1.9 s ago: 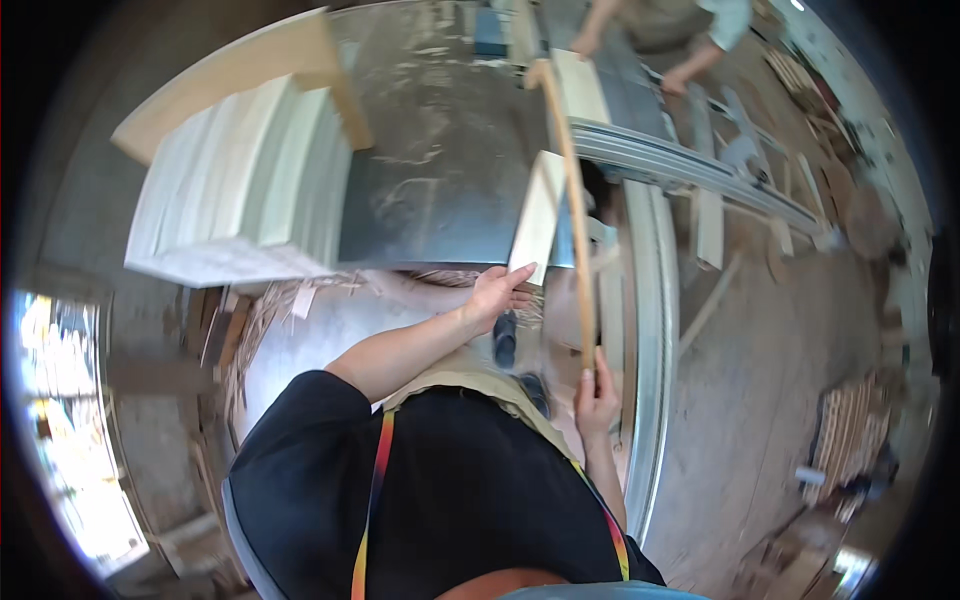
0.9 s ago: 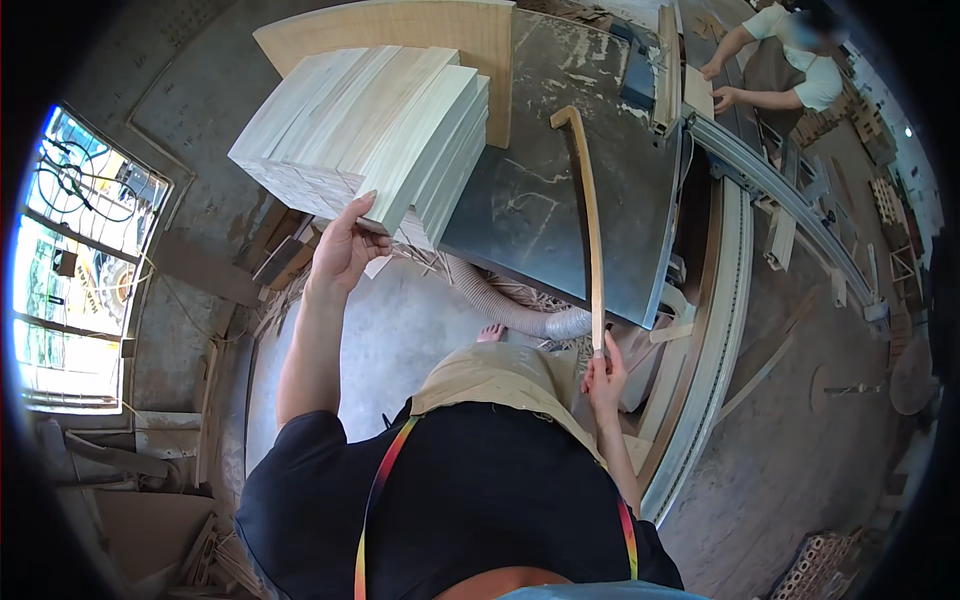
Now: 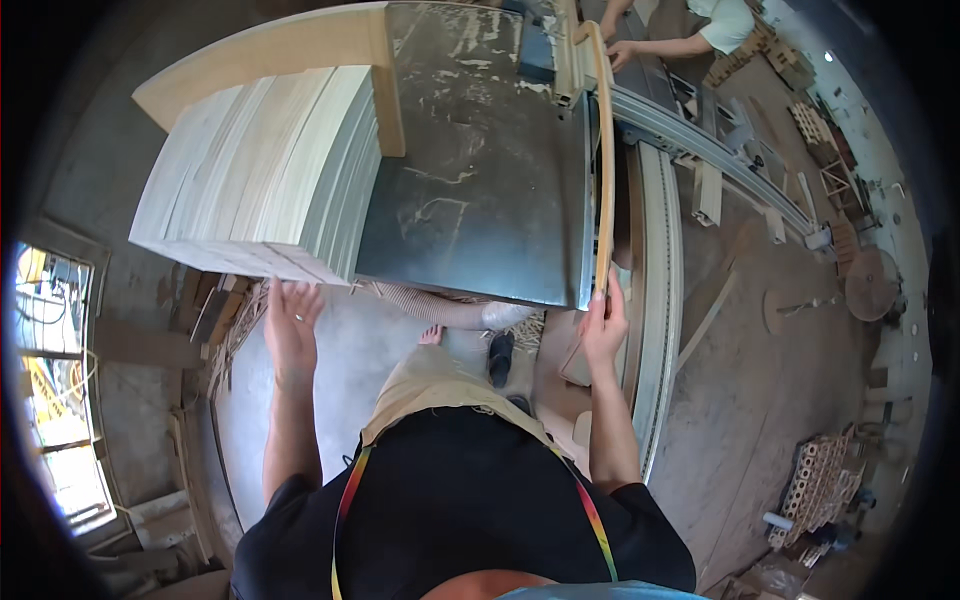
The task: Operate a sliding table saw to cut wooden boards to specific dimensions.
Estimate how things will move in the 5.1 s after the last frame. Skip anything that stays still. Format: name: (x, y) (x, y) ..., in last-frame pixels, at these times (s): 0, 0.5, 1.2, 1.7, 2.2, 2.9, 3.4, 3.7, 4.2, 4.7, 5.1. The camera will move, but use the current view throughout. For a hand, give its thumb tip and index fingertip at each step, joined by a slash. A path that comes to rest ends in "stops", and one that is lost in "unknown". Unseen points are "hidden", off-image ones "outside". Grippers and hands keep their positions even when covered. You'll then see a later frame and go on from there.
hooked wooden push stick: (606, 150) (596, 89) (574, 115) (569, 128) (574, 157) (561, 104) (507, 110) (502, 108) (498, 104) stops
short pale wooden board: hidden (586, 64) (580, 71) (576, 79) (574, 133) (505, 125) (402, 134) (404, 122) (400, 117) stops
left hand: (273, 284)/(294, 284) (371, 320)/(380, 328) (412, 260)/(416, 270) (481, 229)/(481, 242) (559, 197)/(563, 224) (482, 164)/(486, 174) (388, 171)/(394, 178) (386, 156)/(391, 171) (383, 151)/(387, 167) (402, 186)/(410, 203) (409, 195)/(416, 215)
right hand: (598, 297)/(608, 275) (602, 159)/(608, 143) (574, 177)/(582, 159) (569, 197)/(578, 179) (580, 315)/(589, 292) (594, 224)/(594, 212) (552, 203)/(544, 203) (547, 203)/(538, 206) (544, 195)/(536, 200) (535, 192)/(525, 197) (526, 183)/(518, 186)

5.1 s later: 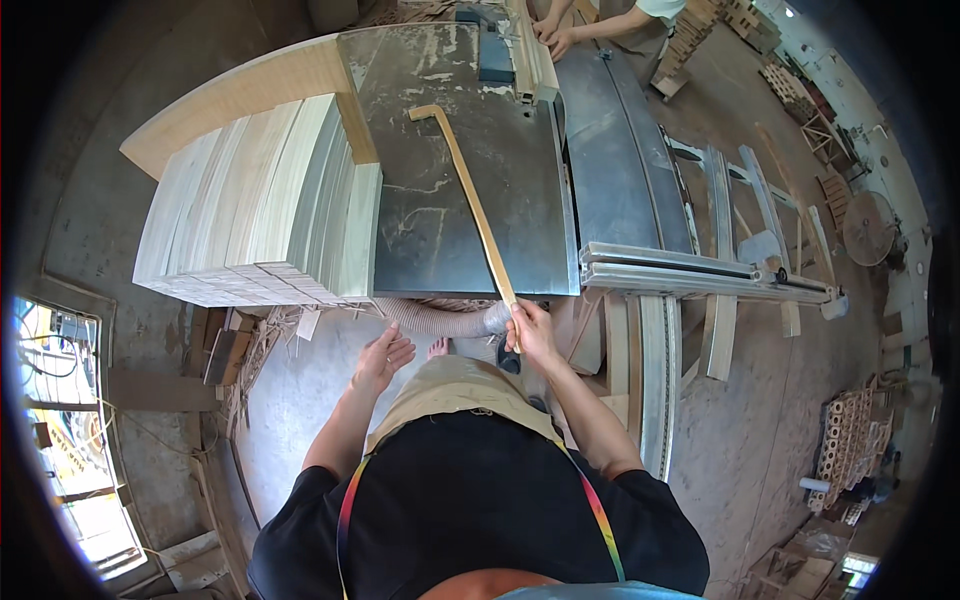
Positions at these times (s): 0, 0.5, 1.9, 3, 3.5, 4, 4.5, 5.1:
hooked wooden push stick: (473, 202) (463, 174) (428, 144) stops
short pale wooden board: (543, 67) (543, 67) (543, 67) (562, 106) (567, 148) (561, 194) (547, 208) (523, 281)
left hand: (391, 326)/(402, 335) (393, 333)/(402, 345) (431, 352)/(427, 361) (542, 168)/(558, 143) (541, 221)/(559, 195) (509, 288)/(533, 258) (514, 287)/(516, 253) (494, 322)/(495, 322)
right hand: (515, 307)/(507, 304) (494, 278)/(499, 259) (491, 270)/(492, 252) (540, 395)/(540, 390) (555, 387)/(555, 381) (566, 288)/(574, 275) (539, 253)/(546, 252) (507, 333)/(515, 319)

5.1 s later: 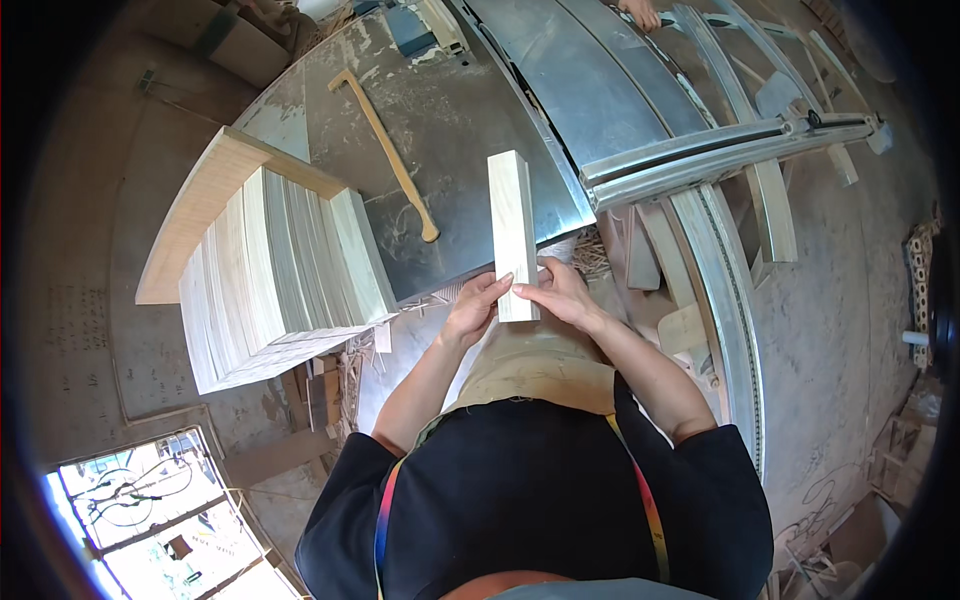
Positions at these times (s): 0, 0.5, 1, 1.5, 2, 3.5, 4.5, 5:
short pale wooden board: (513, 232) (493, 292) (439, 347) (436, 349) (440, 354) (478, 414) hidden hidden
left hand: (509, 282)/(515, 281) (498, 351)/(498, 328) (478, 416)/(482, 399) (457, 424)/(466, 416) (461, 452)/(463, 438) (262, 404)/(269, 387) (238, 427)/(242, 406) (230, 435)/(246, 412)
right hand: (524, 288)/(533, 270) (500, 304)/(506, 255) (452, 335)/(441, 308) (446, 342)/(443, 318) (435, 345)/(441, 312) (465, 387)/(463, 366) (393, 425)/(392, 377) (404, 435)/(372, 380)

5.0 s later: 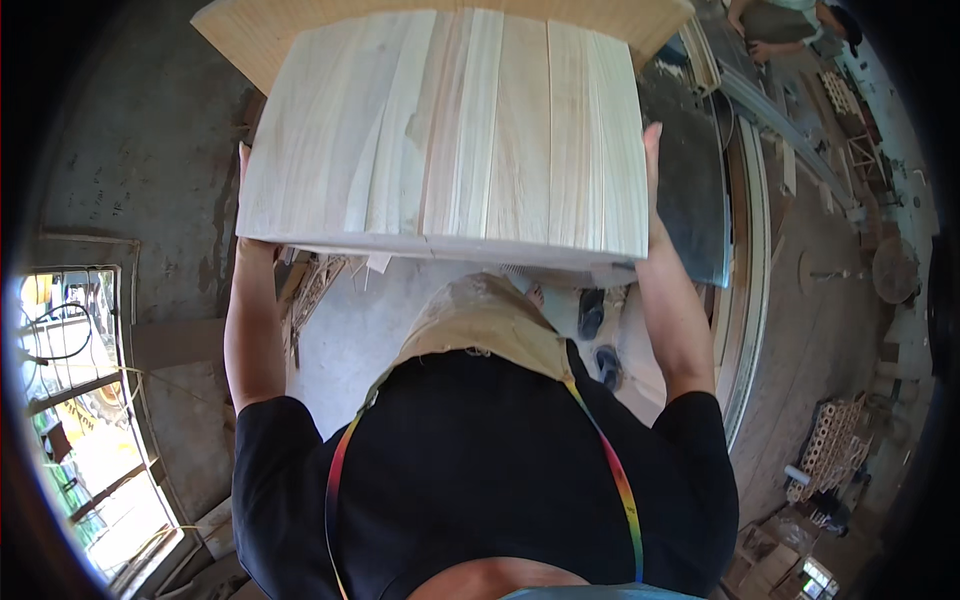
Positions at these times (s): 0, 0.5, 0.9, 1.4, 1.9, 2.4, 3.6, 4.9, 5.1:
short pale wooden board: (618, 142) (618, 142) (618, 142) (618, 142) (618, 142) (618, 142) (615, 138) (638, 188) (636, 189)
short pale wooden board: hidden hidden hidden (599, 269) (663, 229) (645, 275) (645, 275) hidden hidden
stack of pale wooden boards: (533, 135) (533, 135) (533, 135) (533, 135) (533, 135) (533, 135) (528, 167) (547, 207) (549, 209)
left hand: (249, 150)/(293, 140) (254, 191)/(275, 174) (240, 185)/(261, 167) (266, 315)/(302, 305) (378, 297)/(405, 297) (417, 267)/(435, 260) (431, 264)/(458, 255) (442, 289)/(463, 278) (441, 280)/(458, 270)
right hand: (660, 127)/(591, 106) (615, 175)/(588, 159) (626, 178)/(610, 163) (594, 249)/(571, 252) (639, 256)/(613, 256) (622, 315)/(595, 329) (574, 227)/(568, 217) (605, 253)/(587, 242) (609, 248)/(587, 237)

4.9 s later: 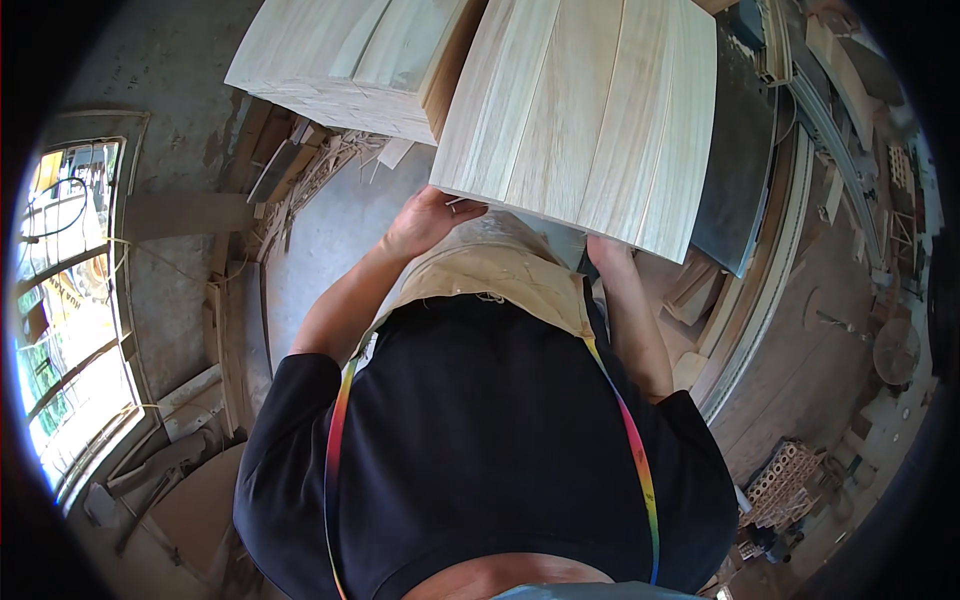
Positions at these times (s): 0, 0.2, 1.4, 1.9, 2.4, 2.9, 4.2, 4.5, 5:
short pale wooden board: (682, 127) (680, 129) (681, 133) (681, 185) (716, 273) (645, 422) outside outside outside
stack of pale wooden boards: (578, 112) (579, 115) (587, 100) (581, 143) (601, 218) (544, 338) outside outside outside
left hand: (442, 179)/(468, 174) (443, 170)/(464, 165) (476, 122)/(504, 134) (459, 163)/(486, 137) (425, 227)/(447, 217) (415, 265)/(438, 251) (522, 483)/(522, 466) (559, 533)/(555, 519) (558, 555)/(545, 548)
right hand: (625, 189)/(609, 173) (631, 186)/(611, 169) (650, 184)/(617, 156) (643, 222)/(616, 187) (618, 250)/(585, 225) (602, 330)/(579, 299) (484, 549)/(499, 537) (470, 553)/(483, 543) (446, 530)/(462, 528)

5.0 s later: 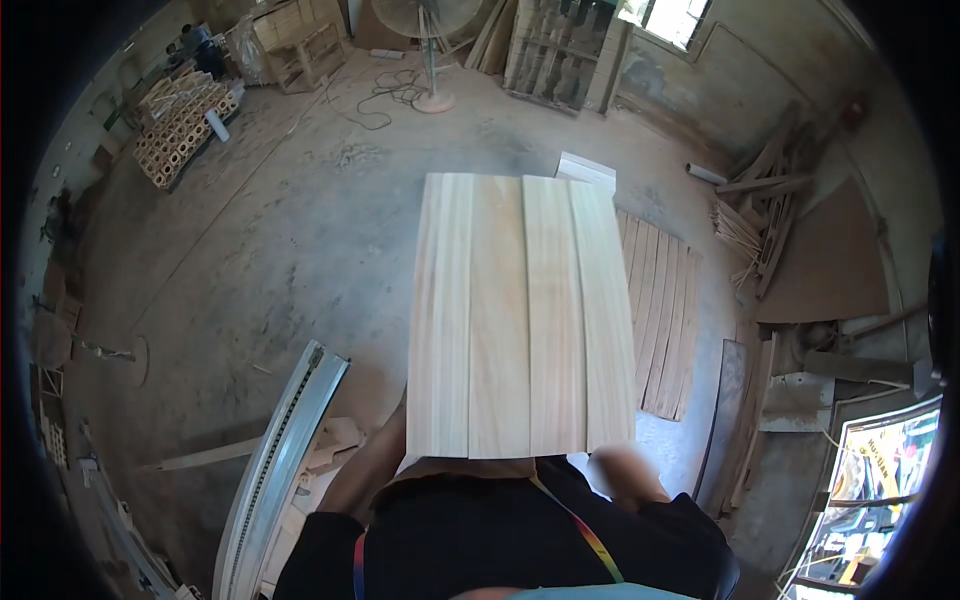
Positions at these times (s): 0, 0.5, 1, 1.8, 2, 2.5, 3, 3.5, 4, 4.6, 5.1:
short pale wooden board: (605, 307) (661, 262) (656, 233) (637, 220) (628, 228) (593, 227) (596, 246) (600, 252) (596, 259) (588, 261) (583, 260)
stack of pale wooden boards: (521, 315) (576, 246) (591, 222) (599, 204) (597, 212) (581, 216) (580, 236) (582, 244) (578, 249) (572, 250) (569, 248)
left hand: (444, 349)/(462, 345) (470, 220)/(492, 245) (503, 145)/(505, 181) (567, 127)/(553, 152) (577, 134)/(562, 156) (581, 167)/(566, 174) (568, 205)/(560, 214) (569, 217)/(565, 227) (566, 219)/(564, 228) stops
right hand: (590, 373)/(568, 366) (612, 334)/(594, 317) (585, 315)/(573, 291) (564, 276)/(565, 261) (544, 277)/(551, 261) (522, 234)/(524, 235) (563, 236)/(559, 238) (575, 247)/(572, 248) (571, 256)/(562, 252) (558, 265)/(556, 254) (564, 262)/(563, 253)

